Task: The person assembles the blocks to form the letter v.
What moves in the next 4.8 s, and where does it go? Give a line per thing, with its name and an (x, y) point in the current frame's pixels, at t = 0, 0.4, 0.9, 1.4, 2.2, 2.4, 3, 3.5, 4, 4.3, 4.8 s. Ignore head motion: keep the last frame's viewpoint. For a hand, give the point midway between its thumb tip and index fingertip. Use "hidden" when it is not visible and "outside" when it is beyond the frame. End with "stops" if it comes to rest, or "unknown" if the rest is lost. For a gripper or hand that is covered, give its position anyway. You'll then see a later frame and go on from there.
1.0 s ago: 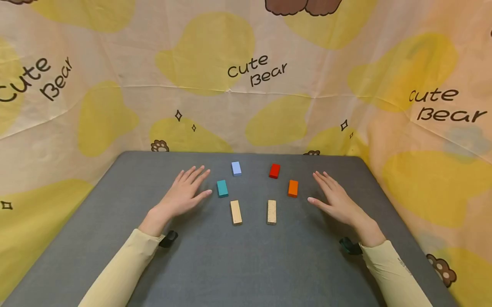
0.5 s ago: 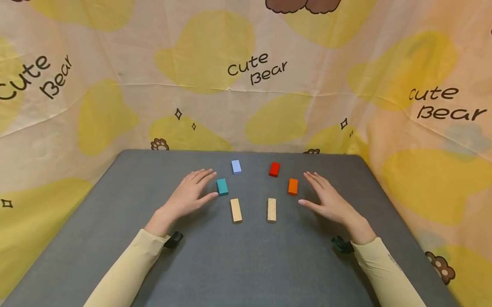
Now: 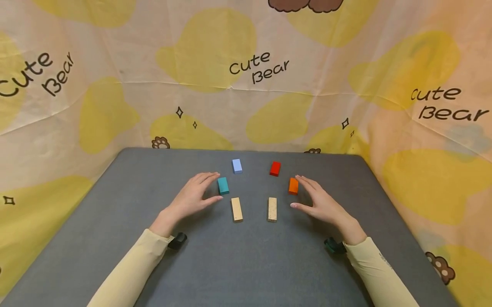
left hand: (217, 187) (220, 191) (221, 193) (221, 194) (222, 195) (223, 196) (229, 199) (234, 203) (236, 207) stops
right hand: (291, 192) (283, 194) (277, 199) (273, 205) (271, 208) stops

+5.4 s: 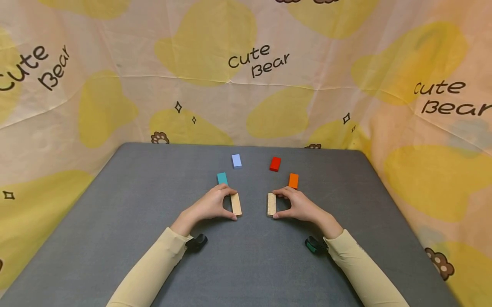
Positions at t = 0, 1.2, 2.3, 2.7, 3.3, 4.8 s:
plain wooden block: (236, 204) (231, 205) (225, 210) (224, 213) (225, 216) (227, 221)
left hand: (234, 206) (229, 207) (223, 212) (222, 215) (223, 218) (225, 224)

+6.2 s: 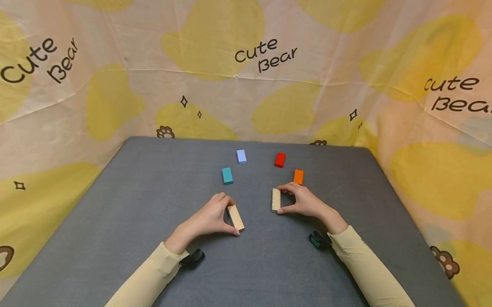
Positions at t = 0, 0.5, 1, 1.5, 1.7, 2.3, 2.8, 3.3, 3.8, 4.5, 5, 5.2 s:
plain wooden block: (276, 200) (276, 200) (276, 200) (276, 200) (276, 200) (276, 199) (276, 199) (274, 199) (274, 201) (269, 205) (268, 207) (266, 208)
right hand: (274, 200) (274, 201) (275, 201) (275, 201) (275, 201) (275, 201) (275, 200) (273, 200) (273, 202) (269, 207) stops

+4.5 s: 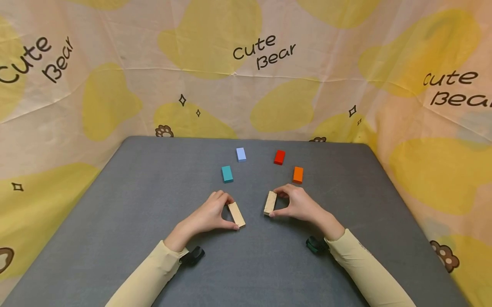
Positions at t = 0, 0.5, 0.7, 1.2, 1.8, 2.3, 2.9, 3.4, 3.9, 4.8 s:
plain wooden block: (270, 203) (268, 205) (267, 206) (264, 207) (260, 210) (259, 211) (256, 213) stops
right hand: (269, 205) (267, 206) (266, 207) (263, 209) (259, 211) (257, 212) (255, 215) (254, 216) stops

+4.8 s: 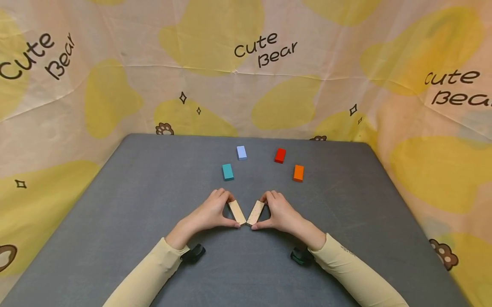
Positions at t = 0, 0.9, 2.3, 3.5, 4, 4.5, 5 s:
right hand: (254, 216) (258, 206) (294, 172) (303, 169) (301, 171) (298, 173) (298, 175)

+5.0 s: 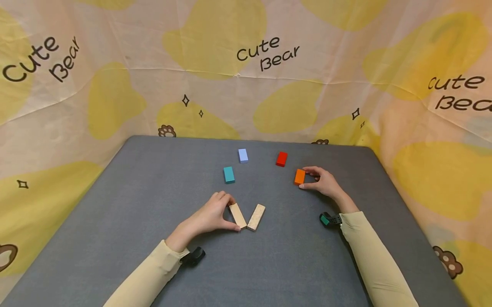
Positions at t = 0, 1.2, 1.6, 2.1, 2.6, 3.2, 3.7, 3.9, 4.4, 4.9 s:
orange block: (300, 177) (300, 176) (297, 178) (291, 180) (285, 183) (278, 186) (274, 189) (274, 190) (271, 191) (269, 193)
right hand: (299, 178) (299, 177) (296, 179) (291, 181) (283, 184) (277, 188) (274, 190) (273, 191) (270, 191) (268, 193)

